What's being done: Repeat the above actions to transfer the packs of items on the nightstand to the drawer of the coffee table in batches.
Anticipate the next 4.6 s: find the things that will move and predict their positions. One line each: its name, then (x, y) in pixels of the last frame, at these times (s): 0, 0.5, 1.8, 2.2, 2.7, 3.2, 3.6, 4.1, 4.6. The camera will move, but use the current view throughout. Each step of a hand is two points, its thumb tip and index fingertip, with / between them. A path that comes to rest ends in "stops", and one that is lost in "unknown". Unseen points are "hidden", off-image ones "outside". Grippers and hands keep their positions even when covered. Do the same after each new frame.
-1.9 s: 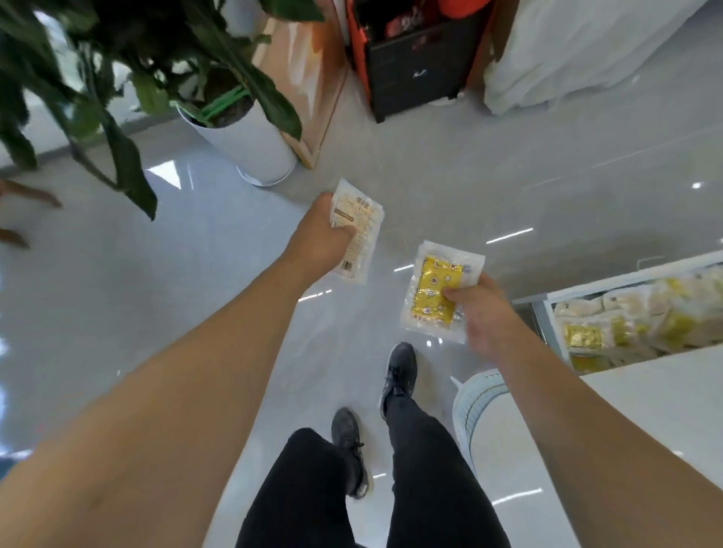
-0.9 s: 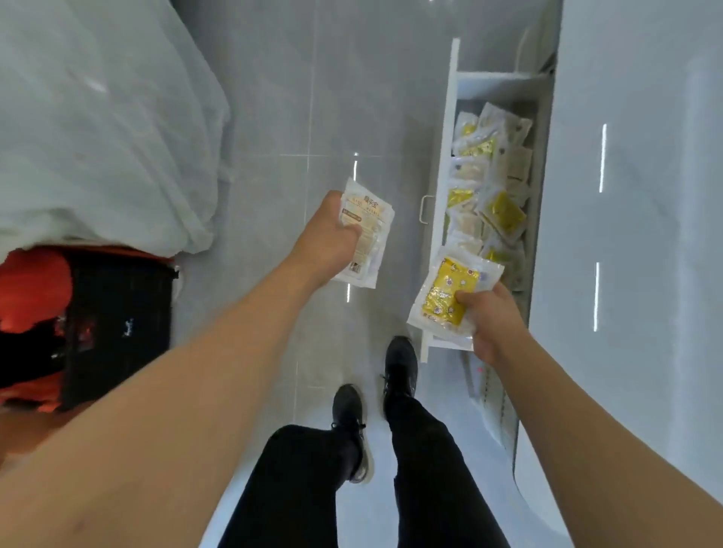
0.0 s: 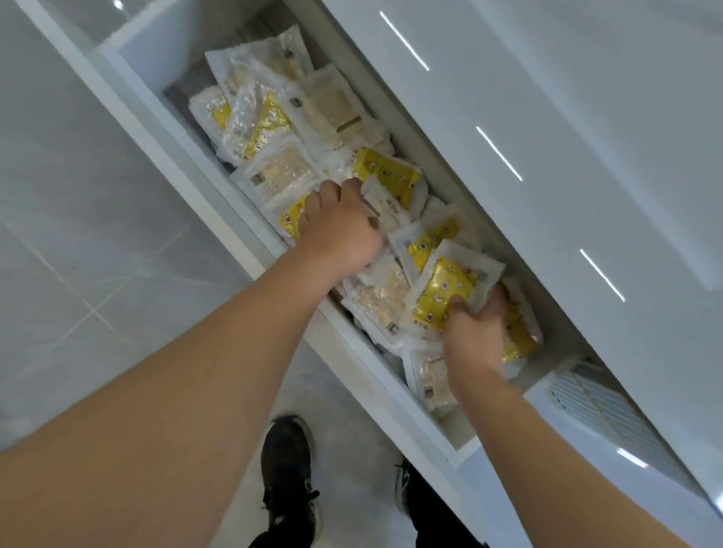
white and beige snack packs: (371, 215) (423, 203) hidden hidden hidden hidden hidden hidden hidden
yellow snack packs with white border: (450, 292) (487, 306) hidden hidden hidden hidden hidden hidden hidden
left hand: (370, 216)/(357, 182) (461, 272)/(450, 254) unknown
right hand: (463, 299)/(485, 273) (508, 365)/(523, 334) unknown

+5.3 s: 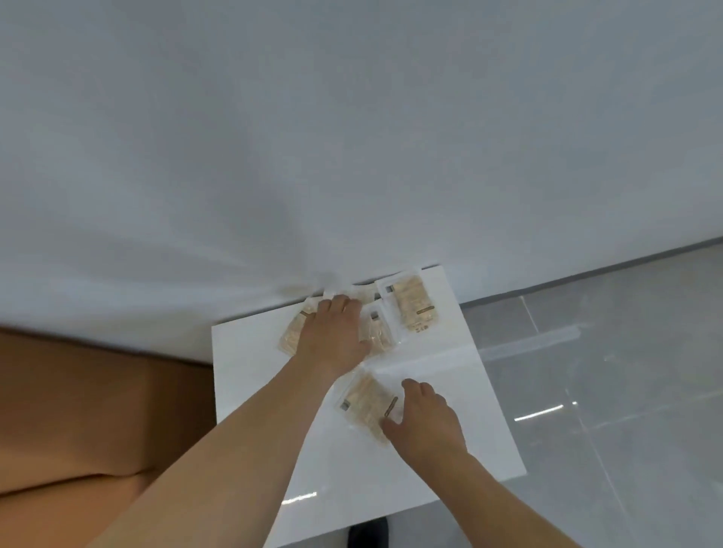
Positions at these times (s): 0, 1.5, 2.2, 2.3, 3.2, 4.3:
white and beige snack packs: (371, 329) (353, 350) (359, 351) (362, 349) (661, 464) hidden
stack of beige snack packs: (369, 404) (423, 321) (438, 329) (442, 331) outside hidden
left hand: (367, 340)/(357, 303) (344, 385)/(337, 335) (366, 369)/(358, 353) (355, 372)/(358, 359) outside unknown
right hand: (382, 411)/(401, 382) (434, 330)/(442, 314) (434, 337)/(440, 322) (440, 338)/(444, 320) unknown

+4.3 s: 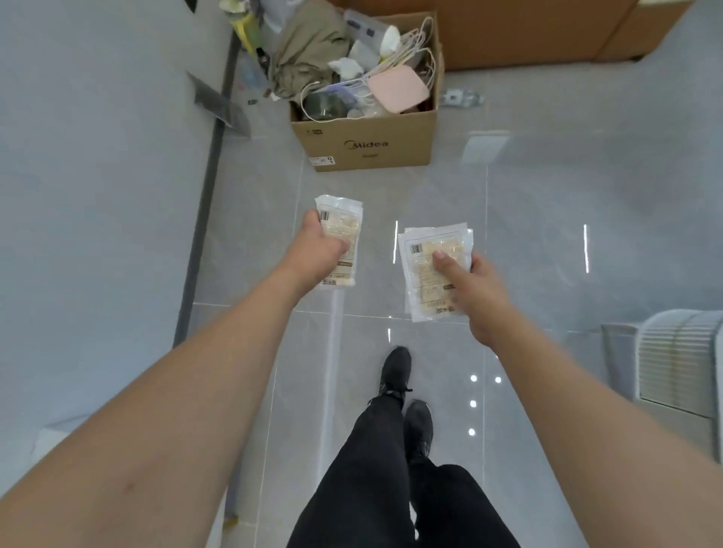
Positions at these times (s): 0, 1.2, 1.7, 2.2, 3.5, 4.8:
white and beige snack packs: (338, 240) (595, 89) outside outside outside outside
stack of beige snack packs: (436, 271) (683, 119) outside outside outside outside
left hand: (342, 239)/(333, 221) (599, 87)/(600, 78) outside outside outside outside
right hand: (435, 252)/(434, 254) (671, 126)/(668, 129) outside outside outside outside

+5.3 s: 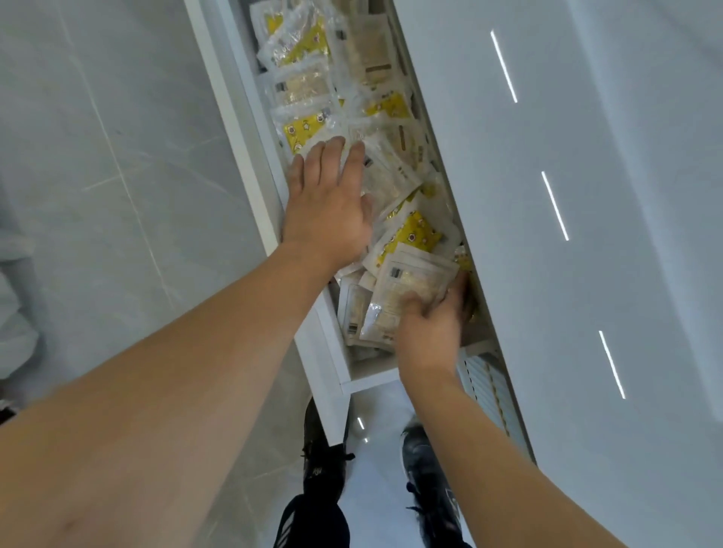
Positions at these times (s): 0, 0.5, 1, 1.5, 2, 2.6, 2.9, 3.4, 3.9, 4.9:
white and beige snack packs: (378, 175) (425, 185) hidden hidden hidden hidden hidden hidden hidden hidden
stack of beige snack packs: (407, 296) (480, 324) (480, 324) hidden hidden hidden hidden hidden hidden hidden
left hand: (367, 196)/(354, 144) (425, 202)/(414, 137) outside outside unknown
right hand: (411, 292)/(460, 265) (482, 343)/(491, 292) outside outside unknown

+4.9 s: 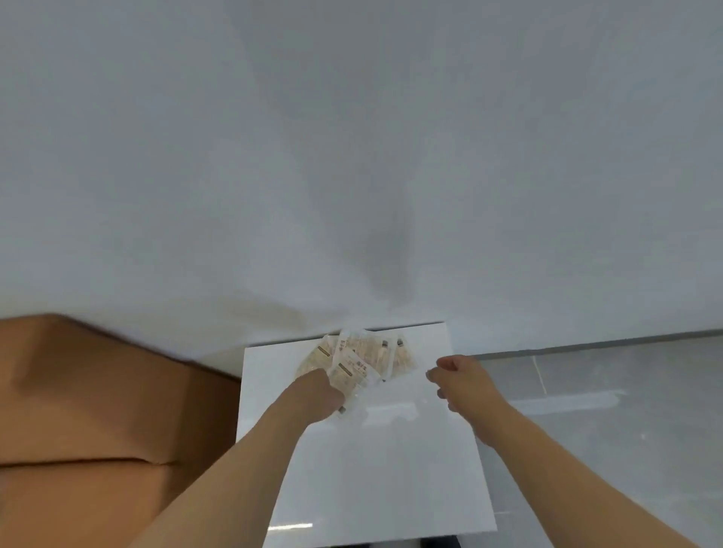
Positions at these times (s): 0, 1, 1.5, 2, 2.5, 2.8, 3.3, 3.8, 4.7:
bunch of beige snack packs: (337, 371) (333, 392) (375, 389) (361, 380) (459, 346) outside hidden hidden hidden
stack of beige snack packs: (384, 355) (405, 377) (435, 405) (429, 405) outside hidden hidden hidden hidden
left hand: (338, 394)/(331, 391) (338, 385)/(318, 372) (360, 372)/(383, 363) (365, 392)/(365, 369) (470, 376)/(498, 349) outside unknown
right hand: (429, 377)/(436, 366) (428, 393)/(431, 390) (469, 411)/(458, 413) (455, 367)/(449, 401) outside unknown

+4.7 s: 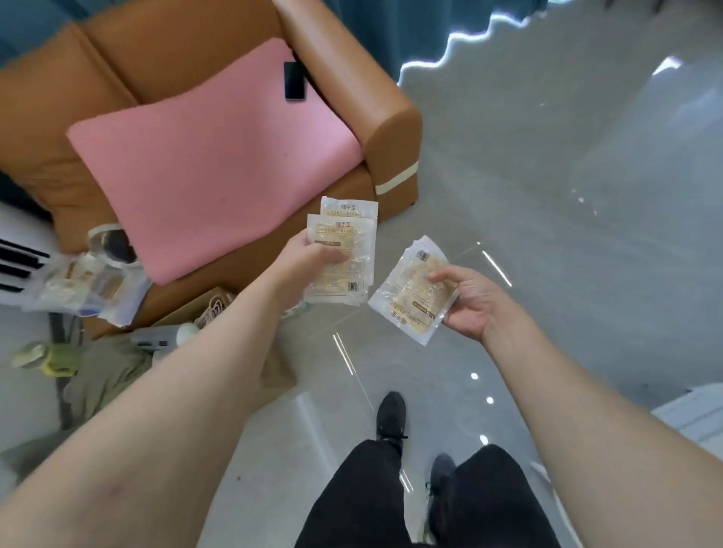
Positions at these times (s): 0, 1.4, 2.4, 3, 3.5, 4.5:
bunch of beige snack packs: (341, 252) outside outside outside outside outside
stack of beige snack packs: (415, 290) outside outside outside outside outside
left hand: (347, 256)/(349, 237) outside outside outside outside outside
right hand: (423, 285)/(417, 268) outside outside outside outside outside

